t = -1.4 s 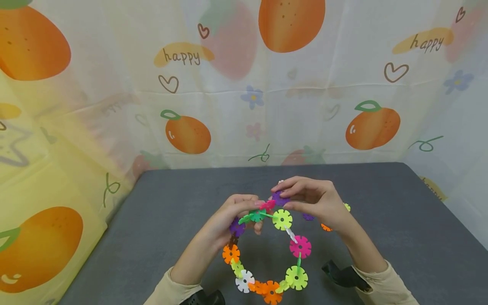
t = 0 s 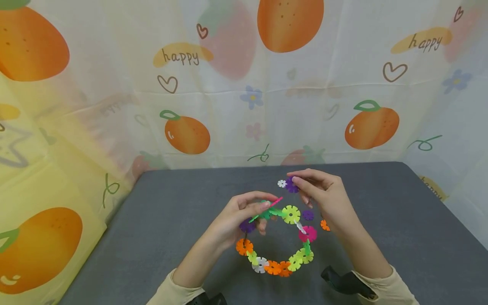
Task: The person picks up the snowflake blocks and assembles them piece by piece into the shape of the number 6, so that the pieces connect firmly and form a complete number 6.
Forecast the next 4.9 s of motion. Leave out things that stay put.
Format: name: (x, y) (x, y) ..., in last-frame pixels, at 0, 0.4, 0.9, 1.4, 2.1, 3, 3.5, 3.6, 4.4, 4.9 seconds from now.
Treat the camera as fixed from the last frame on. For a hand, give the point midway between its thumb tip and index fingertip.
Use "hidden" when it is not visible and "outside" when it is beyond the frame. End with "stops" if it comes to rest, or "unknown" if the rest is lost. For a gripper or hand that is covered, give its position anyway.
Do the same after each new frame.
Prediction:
multicolored snowflake block ring: (276, 240) (277, 245) (274, 252) (272, 253) (274, 249) (276, 242) (275, 237) (273, 237) (268, 251) (269, 252)
purple snowflake block: (292, 185) (291, 188) (287, 195) (287, 195) (283, 198) (283, 197) (278, 197) (284, 193) (278, 199) (277, 205)
left hand: (268, 200) (268, 200) (265, 203) (264, 202) (265, 204) (268, 202) (267, 205) (266, 205) (267, 209) (271, 212)
right hand: (286, 180) (289, 184) (285, 190) (285, 190) (277, 193) (276, 193) (275, 191) (278, 189) (273, 192) (271, 197)

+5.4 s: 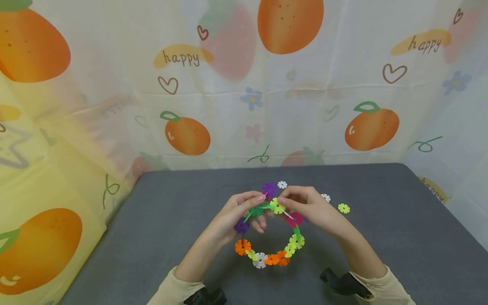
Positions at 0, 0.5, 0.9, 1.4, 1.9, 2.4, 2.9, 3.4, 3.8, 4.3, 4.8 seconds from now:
multicolored snowflake block ring: (269, 233) (266, 234) (262, 230) (262, 237) (263, 244) (264, 249) (272, 257) (269, 257) (273, 257) (267, 251) (267, 233)
purple snowflake block: (269, 191) (267, 194) (260, 189) (263, 194) (266, 198) (268, 201) (268, 207) (266, 205) (269, 205) (265, 202) (255, 192)
dark purple snowflake block: (307, 218) (307, 218) (307, 214) (296, 199) (280, 192) (282, 197) (279, 199) (276, 200) (275, 198) (275, 199) (262, 187)
left hand: (263, 198) (260, 198) (253, 193) (257, 196) (259, 199) (262, 203) (262, 209) (261, 207) (263, 206) (260, 203) (252, 190)
right hand: (274, 204) (275, 205) (300, 215) (291, 199) (280, 193) (280, 198) (279, 200) (277, 203) (278, 199) (277, 197) (316, 230)

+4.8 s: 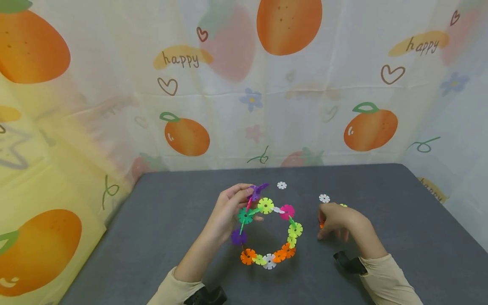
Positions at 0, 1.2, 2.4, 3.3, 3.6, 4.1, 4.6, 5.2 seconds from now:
multicolored snowflake block ring: (267, 233) (269, 242) (270, 250) (269, 249) (271, 250) (272, 252) (272, 249) (264, 234)
purple snowflake block: (255, 192) (256, 197) (258, 205) (255, 204) (258, 206) (258, 207) (258, 207) (251, 201)
dark purple snowflake block: (262, 187) (264, 191) (266, 196) (265, 199) (269, 203) (269, 205) (268, 204) (259, 193)
orange snowflake block: (323, 225) (299, 186) (277, 193) (278, 197) (282, 198) (281, 200) (279, 200) (267, 188)
left hand: (252, 191) (254, 194) (261, 198) (262, 201) (265, 204) (267, 206) (268, 205) (258, 194)
right hand: (315, 230) (292, 189) (276, 194) (272, 198) (272, 194) (275, 195) (273, 194) (321, 218)

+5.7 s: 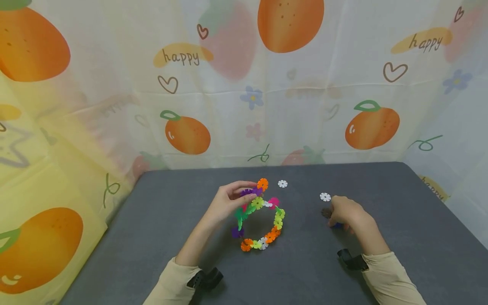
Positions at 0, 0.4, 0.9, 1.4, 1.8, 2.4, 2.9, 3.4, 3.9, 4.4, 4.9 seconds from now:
multicolored snowflake block ring: (258, 224) (257, 219) (262, 223) (265, 234) (265, 239) (266, 235) (269, 247) (269, 251) (274, 249) (268, 251) (266, 243)
purple snowflake block: (246, 195) (241, 190) (242, 187) (244, 198) (245, 207) (245, 206) (247, 212) (249, 215) (251, 218) (248, 219) (240, 229)
dark purple snowflake block: (256, 191) (250, 185) (248, 179) (250, 190) (255, 201) (252, 200) (254, 203) (255, 205) (256, 209) (255, 212) (249, 207)
orange snowflake block: (262, 184) (254, 176) (255, 171) (258, 183) (264, 194) (261, 193) (263, 195) (263, 198) (265, 200) (264, 205) (260, 200)
blue snowflake block: (337, 225) (321, 216) (295, 203) (290, 208) (290, 214) (290, 215) (282, 194) (278, 197) (279, 197) (277, 202) (271, 199)
left hand: (251, 191) (245, 185) (245, 179) (247, 185) (253, 190) (253, 189) (256, 193) (259, 195) (260, 199) (260, 202) (254, 197)
right hand: (326, 221) (323, 215) (287, 198) (281, 206) (281, 212) (282, 214) (278, 196) (275, 198) (275, 199) (275, 205) (270, 203)

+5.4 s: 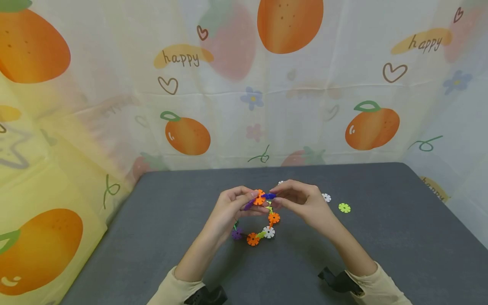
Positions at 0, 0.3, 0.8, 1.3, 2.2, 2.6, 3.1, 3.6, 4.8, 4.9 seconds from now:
multicolored snowflake block ring: (254, 221) (254, 221) (254, 221) (265, 238) (266, 247) (273, 256) (271, 263) (273, 265) (275, 255) (275, 255)
purple snowflake block: (234, 219) (231, 214) (228, 207) (254, 206) (265, 204) (269, 205) (272, 210) stops
dark purple snowflake block: (249, 204) (254, 206) (272, 198) (276, 193) (277, 192) (278, 197) (279, 200) stops
orange snowflake block: (259, 197) (262, 199) (279, 192) (283, 189) (284, 186) (284, 190) stops
blue snowflake block: (269, 196) (271, 197) (288, 187) (293, 187) (296, 184) (298, 187) (300, 188) stops
left hand: (254, 194) (254, 194) (228, 214) (250, 207) (259, 203) (262, 207) (264, 211) stops
right hand: (269, 197) (270, 198) (281, 189) (285, 188) (279, 182) (280, 185) (281, 189) (278, 198) (274, 200) (273, 199)

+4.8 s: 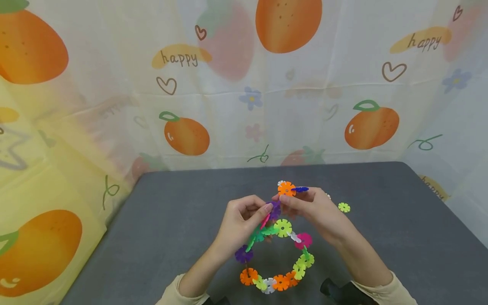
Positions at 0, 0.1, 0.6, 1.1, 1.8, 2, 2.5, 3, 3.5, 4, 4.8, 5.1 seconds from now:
multicolored snowflake block ring: (274, 256) (274, 255) (278, 261) (268, 273) (270, 231) (269, 231) (269, 230) (271, 230) (269, 230) (267, 230) (272, 246) (271, 245)
purple snowflake block: (272, 211) (272, 210) (270, 209) (277, 227) (263, 197) (265, 200) (268, 199) (271, 199) (267, 199) (257, 197) (253, 212) (252, 212)
dark purple snowflake block: (278, 202) (277, 202) (274, 196) (285, 214) (267, 191) (270, 194) (274, 193) (278, 193) (273, 193) (258, 189) (254, 205) (252, 205)
orange snowflake block: (287, 190) (287, 190) (283, 187) (296, 211) (272, 178) (276, 184) (279, 183) (284, 184) (276, 182) (261, 179) (255, 197) (253, 196)
blue snowflake block: (300, 189) (300, 191) (297, 184) (309, 208) (282, 175) (286, 182) (287, 181) (294, 183) (286, 180) (270, 176) (262, 192) (259, 191)
left hand: (267, 212) (266, 211) (264, 209) (270, 224) (258, 197) (259, 197) (260, 200) (261, 206) (261, 195) (250, 194) stops
right hand: (273, 200) (272, 200) (284, 180) (279, 217) (268, 205) (266, 208) (267, 201) (271, 199) (266, 200) (266, 209) (295, 205) (317, 214)

